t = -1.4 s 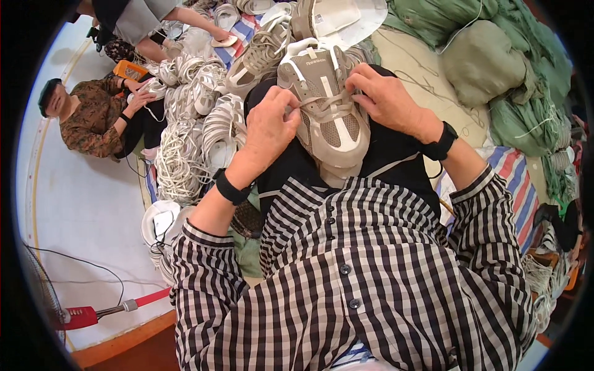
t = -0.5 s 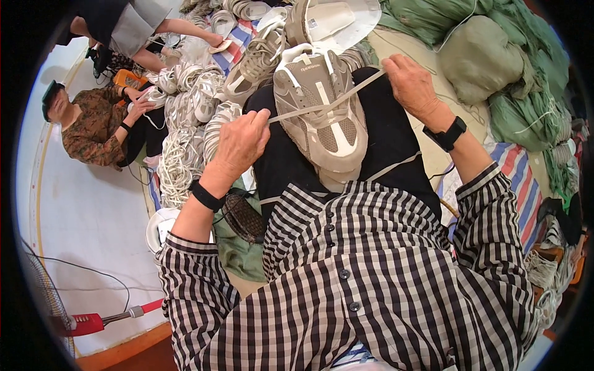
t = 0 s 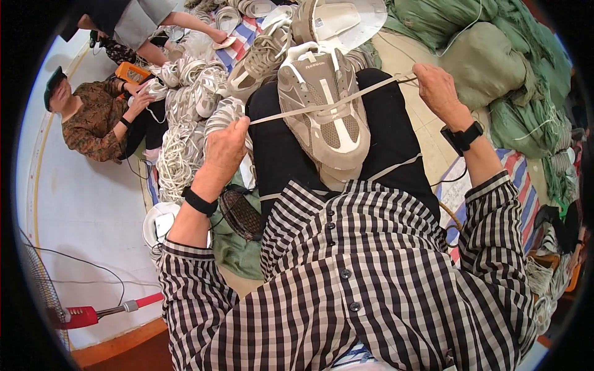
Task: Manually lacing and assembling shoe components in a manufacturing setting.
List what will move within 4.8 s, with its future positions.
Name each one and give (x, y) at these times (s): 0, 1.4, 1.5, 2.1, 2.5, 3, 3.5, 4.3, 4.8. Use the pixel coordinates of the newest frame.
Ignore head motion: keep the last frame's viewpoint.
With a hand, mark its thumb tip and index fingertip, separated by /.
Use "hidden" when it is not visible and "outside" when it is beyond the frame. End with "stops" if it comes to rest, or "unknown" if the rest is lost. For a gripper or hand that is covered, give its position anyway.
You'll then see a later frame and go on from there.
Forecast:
left hand: (239, 134)/(243, 126) (96, 233)/(98, 229) (99, 238)/(101, 236) (124, 255)/(128, 255) (178, 165)/(179, 163) (294, 104)/(297, 100) (298, 107)/(301, 103) (303, 107)/(303, 100) (304, 115)/(310, 103)
right hand: (421, 74)/(421, 74) (577, 138)/(579, 132) (577, 136)/(579, 130) (416, 77)/(416, 79) (354, 92)/(359, 92) (353, 93)/(359, 91) (351, 91)/(357, 88) (349, 96)/(353, 91) (351, 98)/(354, 95)

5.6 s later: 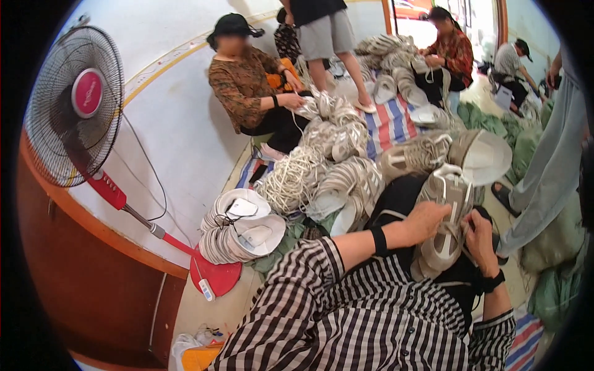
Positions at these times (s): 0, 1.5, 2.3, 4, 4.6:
left hand: (437, 219)/(443, 213) (426, 219)/(428, 215) (445, 215)/(443, 210) (478, 171)/(478, 169) (427, 209)/(426, 208)
right hand: (465, 223)/(469, 223) (453, 220)/(454, 213) (458, 207)/(461, 208) (464, 260)/(464, 257) (513, 226)/(510, 234)

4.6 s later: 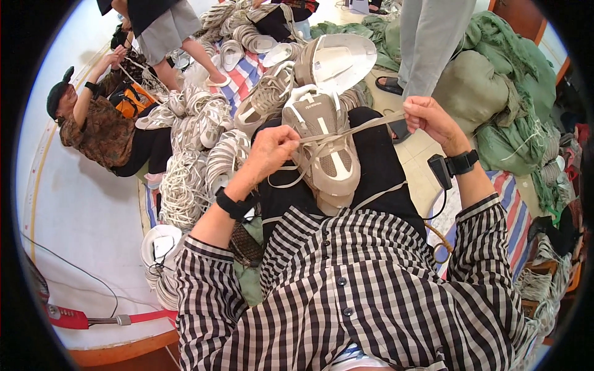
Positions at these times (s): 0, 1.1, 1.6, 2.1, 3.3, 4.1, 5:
left hand: (295, 144)/(295, 144) (221, 162)/(222, 154) (318, 149)/(314, 145) (306, 143)/(305, 139) (289, 153)/(291, 145) (285, 151)/(287, 152) (282, 142)/(283, 141)
right hand: (404, 107)/(407, 116) (353, 155)/(350, 147) (352, 133)/(351, 125) (356, 125)/(355, 119) (356, 129)/(350, 129) (356, 143)/(360, 144) (362, 119)/(365, 123)

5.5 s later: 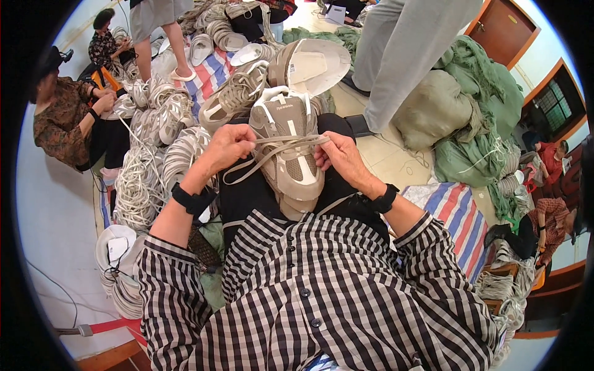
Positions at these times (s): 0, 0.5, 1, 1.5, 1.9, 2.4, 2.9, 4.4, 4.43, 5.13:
left hand: (253, 147)/(252, 148) (194, 158)/(191, 161) (255, 155)/(255, 146) (267, 141)/(266, 139) (277, 149)/(283, 142) (278, 145)/(283, 131) (262, 149)/(264, 135) (91, 204)/(92, 204) (88, 209)/(89, 208) (99, 234)/(101, 233)
right hand: (322, 135)/(318, 151) (310, 150)/(312, 155) (313, 139)/(311, 131) (324, 136)/(323, 132) (403, 115)/(402, 112) (446, 97)/(446, 94) (412, 124)/(409, 118) (494, 166)/(494, 162) (492, 166)/(492, 162) (464, 143)/(463, 142)

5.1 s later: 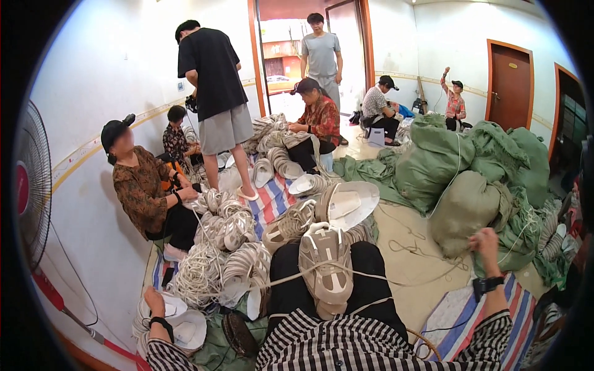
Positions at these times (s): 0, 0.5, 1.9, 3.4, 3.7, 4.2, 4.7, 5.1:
beige flat shoelace: (327, 263) (328, 258) (331, 262) (328, 268) (330, 263) (329, 267) (338, 267) (339, 282)
left hand: (154, 290)/(155, 290) (287, 246)/(289, 244) (312, 261)/(314, 256) (312, 265)/(316, 261) (313, 263)/(314, 259) (319, 259)/(314, 258) (335, 275)/(333, 275) (387, 350)/(393, 345)
right hand: (479, 235)/(478, 234) (347, 246)/(349, 248) (346, 253)/(348, 251) (346, 253)/(346, 252) (345, 252)/(345, 251) (339, 254)/(341, 252) (329, 233)/(332, 238) (206, 266)/(209, 271)

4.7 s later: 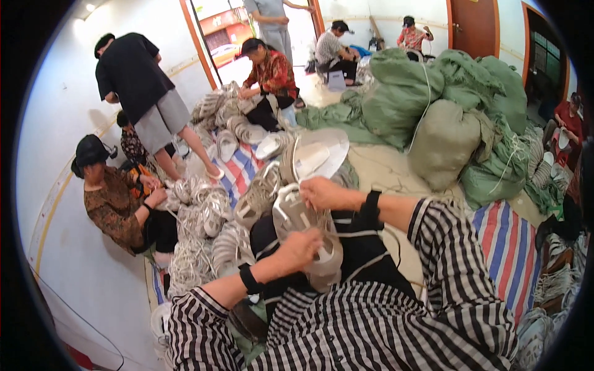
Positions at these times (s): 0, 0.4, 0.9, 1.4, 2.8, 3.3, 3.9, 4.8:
beige flat shoelace: (320, 232) (321, 260) (298, 248) (308, 238) (301, 234) (301, 226) (312, 243) (308, 241)
left hand: (319, 243)/(317, 243) (395, 321)/(400, 313) (397, 145)/(389, 127) (284, 255)/(279, 250) (218, 244)/(218, 243) (178, 248)/(176, 249) (300, 245)/(292, 241) (288, 238)/(288, 233)
right hand: (301, 196)/(306, 201) (174, 281)/(181, 284) (345, 260)/(330, 246) (347, 262)/(341, 253) (335, 218)/(330, 232) (321, 225)/(314, 220) (318, 231)/(316, 226) (317, 233)/(319, 231)

